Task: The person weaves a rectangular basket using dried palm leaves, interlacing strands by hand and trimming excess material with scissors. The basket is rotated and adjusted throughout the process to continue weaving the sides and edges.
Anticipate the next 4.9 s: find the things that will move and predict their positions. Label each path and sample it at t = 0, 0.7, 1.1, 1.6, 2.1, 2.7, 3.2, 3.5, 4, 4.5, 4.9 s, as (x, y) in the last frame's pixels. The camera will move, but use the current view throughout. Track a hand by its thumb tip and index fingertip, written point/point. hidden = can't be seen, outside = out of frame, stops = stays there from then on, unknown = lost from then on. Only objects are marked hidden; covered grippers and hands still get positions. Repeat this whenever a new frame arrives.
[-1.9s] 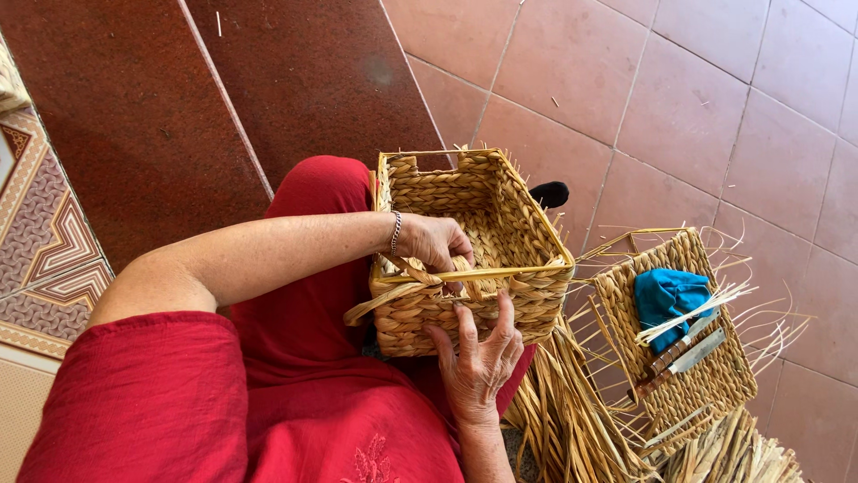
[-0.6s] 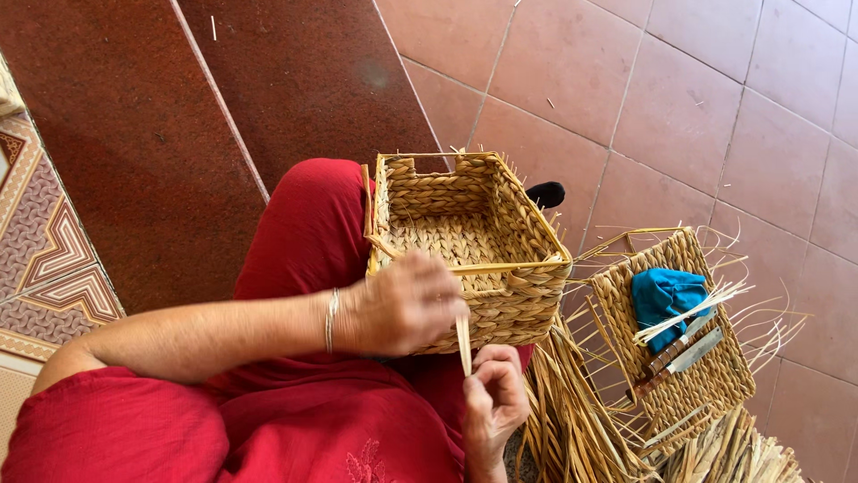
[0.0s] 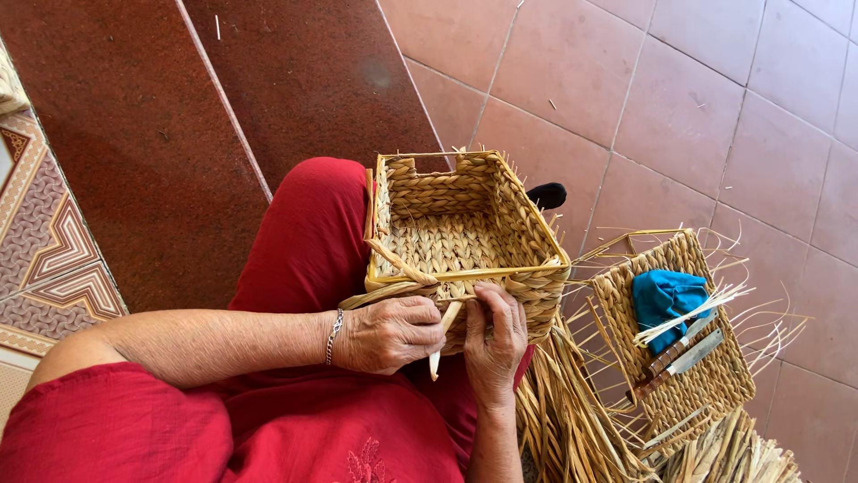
left hand: (416, 361)/(442, 347) (463, 263)/(480, 255) (460, 255)/(486, 236) (432, 271)/(439, 272) (448, 284)/(456, 279) (443, 291)/(448, 285) (448, 293)/(460, 289) (448, 292)/(461, 290) (448, 290)/(456, 284) (432, 265)/(445, 262) (423, 349)/(438, 332)
right hand: (471, 301)/(480, 290) (454, 301)/(464, 276) (450, 314)/(469, 287) (424, 334)/(449, 304) (424, 329)/(444, 304) (423, 329)/(448, 305) (427, 328)/(454, 305) (441, 307)/(450, 304) (446, 335)/(448, 337) (426, 357)/(433, 361) (453, 326)/(458, 315)

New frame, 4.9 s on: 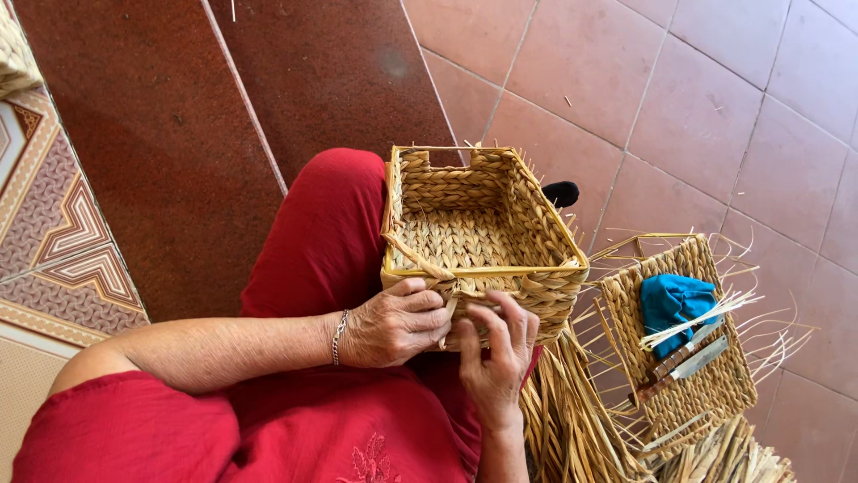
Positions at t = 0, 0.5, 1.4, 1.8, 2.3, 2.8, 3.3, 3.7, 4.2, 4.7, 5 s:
left hand: (432, 346)/(448, 330) (443, 328)/(456, 313) (460, 280)/(474, 274) (448, 274)/(461, 270) (445, 281)/(452, 277) (456, 286)/(465, 282) (451, 289)/(470, 290) (446, 288)/(476, 288) (457, 277)/(472, 278) (465, 277)/(470, 272) (458, 283)/(472, 274)
right hand: (462, 324)/(468, 313) (460, 305)/(457, 293) (442, 300)/(462, 281) (437, 328)/(453, 302) (430, 324)/(453, 300) (429, 323)/(450, 302) (450, 306)/(462, 301) (457, 304)/(459, 302) (452, 306)/(463, 309) (444, 319)/(444, 329) (437, 330)/(444, 325)

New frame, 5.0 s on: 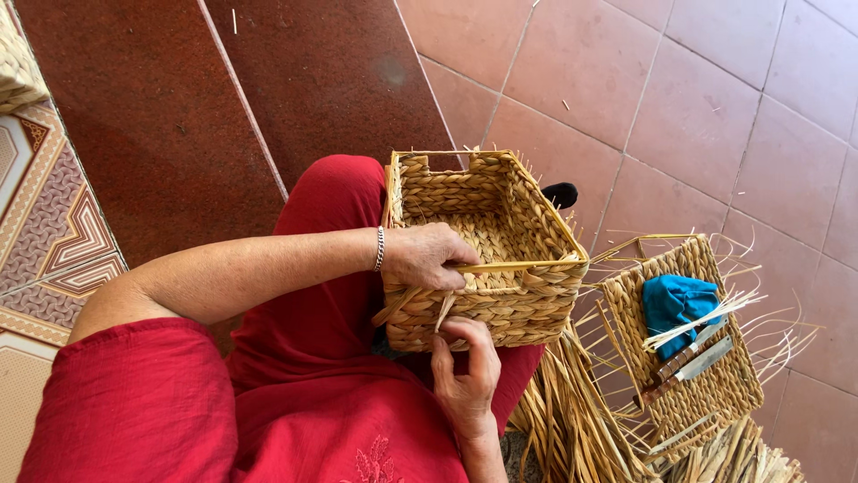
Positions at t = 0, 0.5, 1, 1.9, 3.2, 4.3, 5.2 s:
left hand: (459, 286)/(473, 277) (462, 291)/(467, 288) (454, 299)/(460, 289) (464, 290)/(478, 290) (488, 293)/(484, 292) (479, 254)/(472, 264) (451, 327)/(454, 316)
right hand: (439, 333)/(446, 328) (430, 325)/(430, 319) (470, 307)/(485, 304) (466, 307)/(473, 298) (483, 312)/(494, 303) (532, 310)/(572, 304) (535, 312)/(565, 300)

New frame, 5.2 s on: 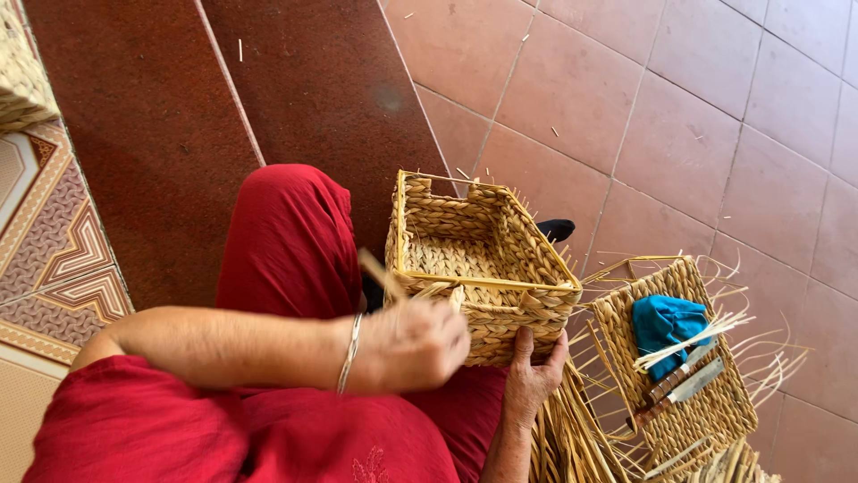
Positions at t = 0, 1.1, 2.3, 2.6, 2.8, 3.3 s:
rectangular woven basket: (477, 270) (467, 282) (464, 259) (512, 255) (525, 256) (504, 257)
left hand: (441, 342)/(444, 331) (442, 331)/(441, 326) (411, 238)/(427, 194) (428, 221)/(466, 170) (443, 215)/(489, 167) (460, 196)/(479, 173)
right hand: (525, 330)/(556, 319) (513, 363)/(540, 347) (545, 350)/(530, 329) (597, 325)/(566, 300) (591, 318)/(561, 296) (579, 311)/(551, 292)

